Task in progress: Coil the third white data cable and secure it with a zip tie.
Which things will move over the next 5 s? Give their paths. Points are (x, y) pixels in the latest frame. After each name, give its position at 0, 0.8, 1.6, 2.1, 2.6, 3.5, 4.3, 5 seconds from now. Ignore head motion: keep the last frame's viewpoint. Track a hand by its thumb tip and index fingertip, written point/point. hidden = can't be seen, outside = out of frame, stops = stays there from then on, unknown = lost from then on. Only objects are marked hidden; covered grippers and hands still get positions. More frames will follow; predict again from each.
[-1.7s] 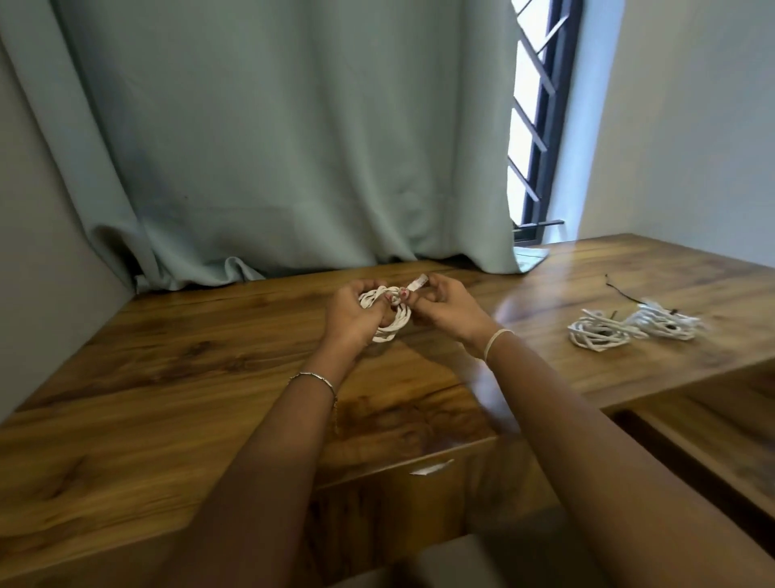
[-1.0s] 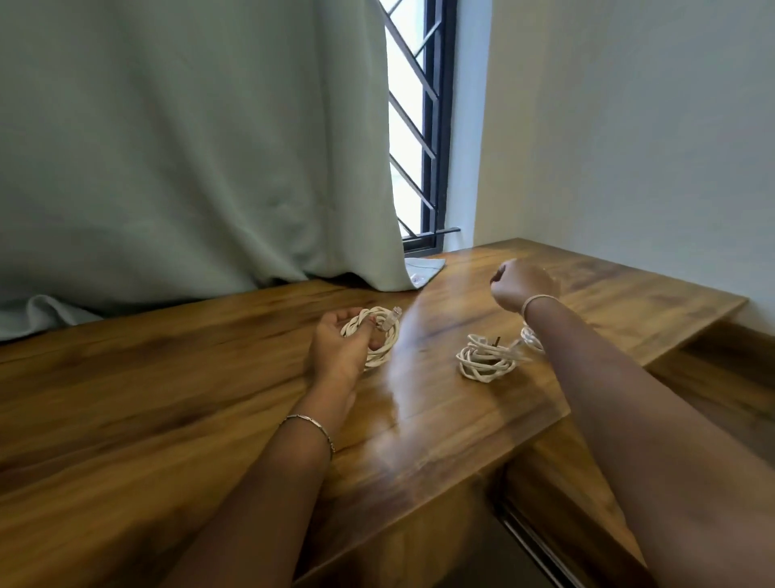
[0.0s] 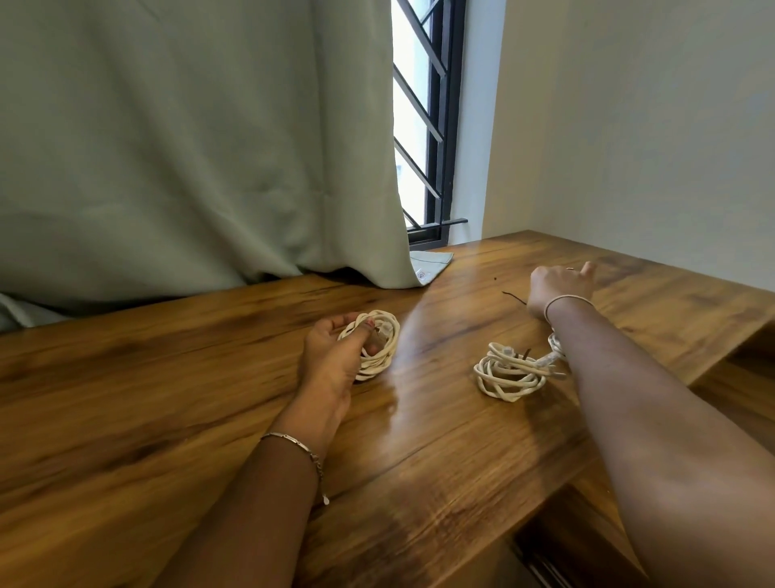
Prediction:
coiled white data cable: (372, 344) (332, 350) (54, 407) (62, 410) (68, 399) (42, 426) (36, 431) (100, 422)
black zip tie: (516, 297) (371, 214) (72, 305) (90, 393) (106, 381) (14, 438) outside (108, 377)
left hand: (372, 323)/(360, 317) (328, 329)/(317, 316) (39, 367)/(28, 369) (56, 357)/(54, 356) (45, 348)/(58, 345) (46, 373)/(57, 374) (37, 380)/(35, 389) (113, 372)/(92, 380)
right hand: (549, 291)/(540, 291) (374, 233)/(369, 230) (47, 364)/(49, 352) (97, 396)/(69, 376) (90, 382)/(69, 355) (20, 398)/(18, 379) outside (130, 304)/(145, 276)

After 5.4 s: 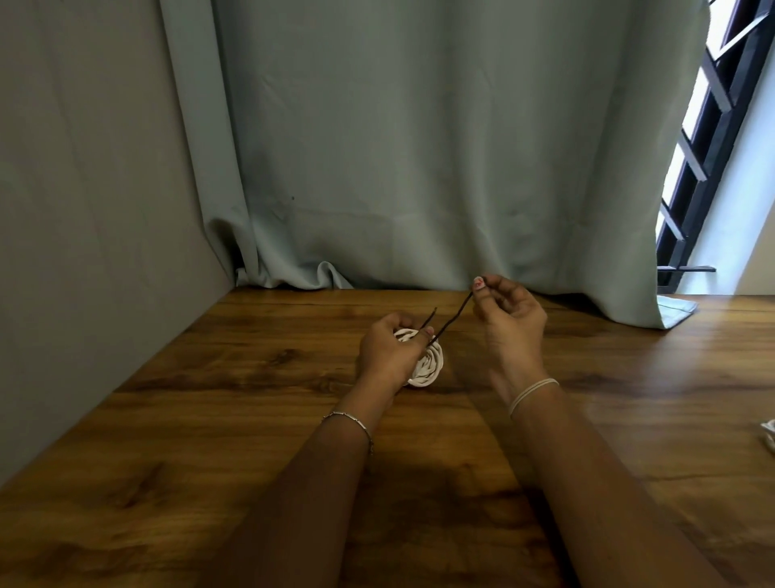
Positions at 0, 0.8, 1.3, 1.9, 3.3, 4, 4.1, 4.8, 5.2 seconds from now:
black zip tie: (444, 327) (443, 348) (434, 352) stops
left hand: (432, 328)/(420, 326) (429, 323)/(421, 324) (417, 317)/(413, 321) (415, 317)/(411, 326) (428, 326)/(422, 333) (417, 323)/(410, 332) (415, 323)/(408, 332) (418, 319)/(417, 321) (421, 319)/(420, 314)
right hand: (473, 284)/(481, 278) (438, 308)/(441, 300) (427, 315)/(425, 308) (425, 314)/(424, 309) (435, 313)/(434, 309) (427, 318)/(427, 311) (426, 320)/(425, 312) (430, 318)/(430, 310) (432, 314)/(433, 306)

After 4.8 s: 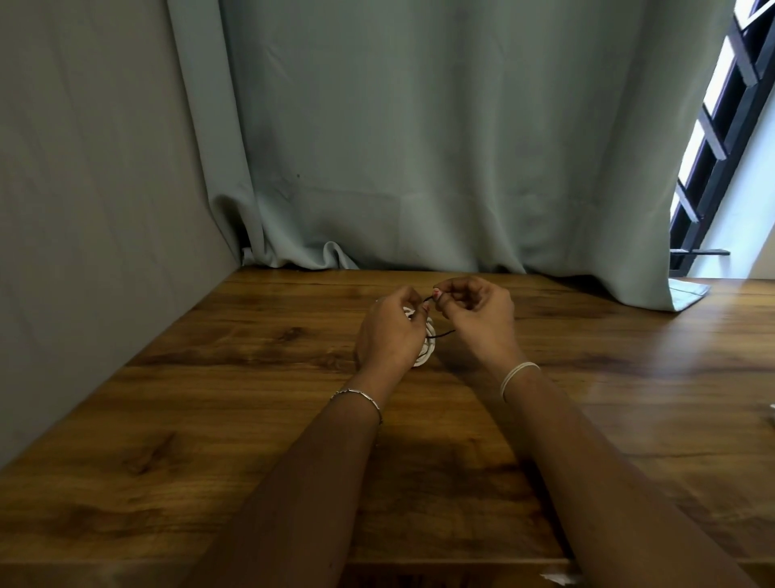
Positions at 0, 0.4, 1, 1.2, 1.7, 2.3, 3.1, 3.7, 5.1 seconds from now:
coiled white data cable: (421, 337) (425, 333) (421, 313) (425, 319) (423, 317) (427, 334) (431, 348) stops
black zip tie: (440, 335) (442, 333) (445, 332) (446, 332) (441, 333) (439, 323) (442, 310) (433, 315) (441, 313)
left hand: (425, 298)/(423, 300) (428, 297)/(427, 293) (430, 300)/(429, 297) (433, 297)/(432, 290) (428, 291)/(428, 289) (436, 299)/(437, 297) (437, 312)/(436, 314) (439, 315)/(438, 316) (437, 315)/(448, 322)
right hand: (437, 296)/(438, 289) (439, 292)/(441, 284) (440, 291)/(441, 289) (440, 292)/(442, 291) (436, 293)/(436, 292) (441, 295)/(442, 291) (453, 285)/(452, 279) (440, 287)/(441, 282) (458, 281)/(467, 282)

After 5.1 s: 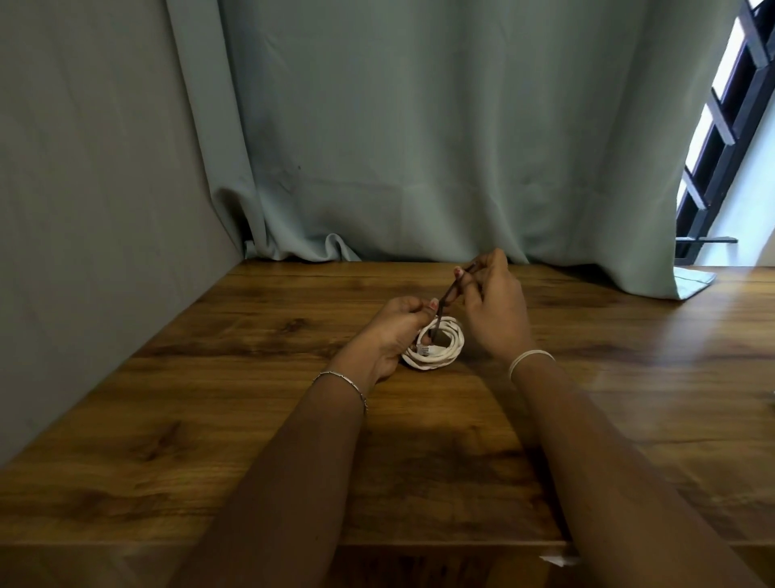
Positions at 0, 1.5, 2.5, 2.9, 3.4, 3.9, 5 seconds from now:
coiled white data cable: (434, 343) (474, 353) (449, 338) (440, 332) (423, 320) (429, 330) (420, 322)
black zip tie: (442, 303) (492, 301) (454, 298) (443, 290) (417, 281) (430, 289) (421, 288)
left hand: (438, 305)/(449, 311) (485, 348)/(481, 327) (463, 320)/(450, 308) (449, 313)/(435, 310) (422, 296)/(419, 304) (428, 299)/(428, 307) (420, 290)/(422, 298)
right hand: (459, 271)/(468, 271) (519, 257)/(528, 266) (456, 281)/(453, 280) (455, 272)/(458, 272) (448, 276)/(433, 277) (432, 303)/(440, 271) (431, 300)/(427, 293)

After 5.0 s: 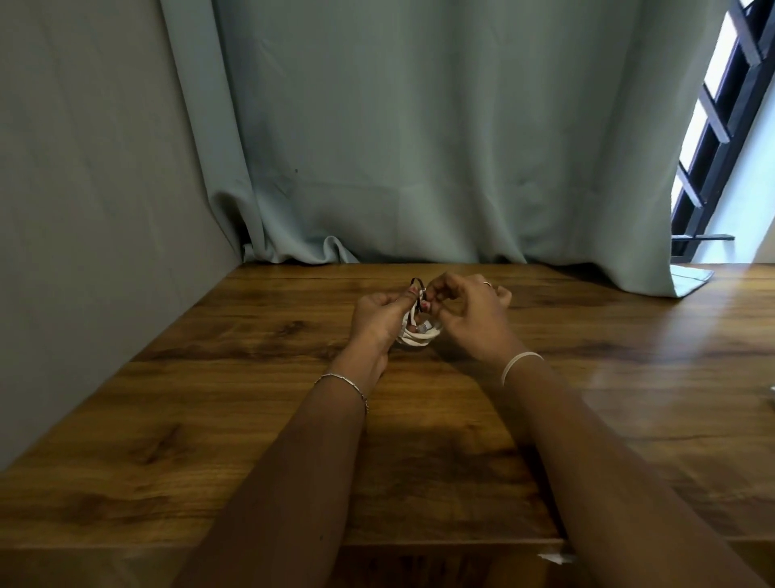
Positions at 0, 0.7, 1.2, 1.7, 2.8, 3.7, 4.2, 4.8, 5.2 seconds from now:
coiled white data cable: (418, 323) (417, 328) (417, 319) (432, 331) (452, 332) (410, 307) (421, 310) (421, 316) (424, 324)
black zip tie: (418, 289) (420, 303) (419, 289) (442, 307) (464, 285) (412, 283) (422, 287) (421, 286) (421, 299)
left hand: (417, 290)/(419, 299) (418, 301)/(422, 305) (420, 293)/(418, 290) (439, 310)/(434, 302) (458, 314)/(454, 312) (421, 294)/(418, 294) (434, 304)/(431, 297) (427, 308)/(420, 292) (435, 316)/(433, 309)
right hand: (428, 300)/(424, 294) (425, 317)/(429, 309) (433, 291)/(430, 291) (438, 297)/(440, 296) (483, 251)/(479, 252) (413, 311)/(420, 303) (436, 290)/(439, 282) (433, 297)/(431, 285) (437, 305)/(421, 292)

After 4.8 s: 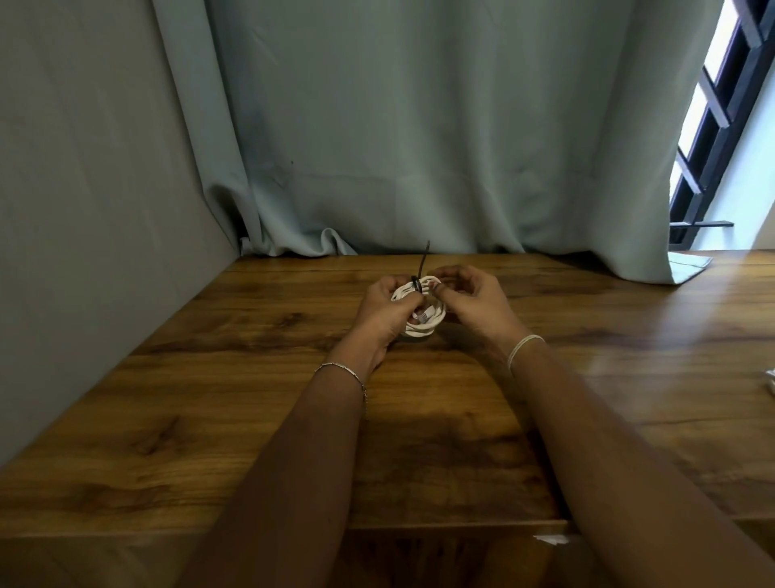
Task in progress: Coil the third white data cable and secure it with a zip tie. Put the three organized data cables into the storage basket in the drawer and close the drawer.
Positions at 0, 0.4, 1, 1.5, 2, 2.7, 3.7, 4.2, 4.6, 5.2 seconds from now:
coiled white data cable: (419, 307) (422, 314) (422, 315) (420, 290) (434, 285) (574, 310) (737, 328) outside outside outside
black zip tie: (419, 276) (419, 289) (417, 289) (415, 266) (432, 263) (578, 287) (730, 313) outside outside outside
left hand: (425, 298)/(418, 283) (433, 306)/(431, 299) (432, 306)/(425, 302) (423, 278)/(420, 276) (443, 276)/(437, 269) (583, 288)/(593, 293) (735, 312)/(741, 309) outside outside outside
right hand: (431, 287)/(429, 275) (435, 295)/(418, 282) (434, 291)/(420, 284) (425, 270)/(417, 265) (443, 266)/(436, 258) (600, 291)/(598, 273) outside outside outside unknown

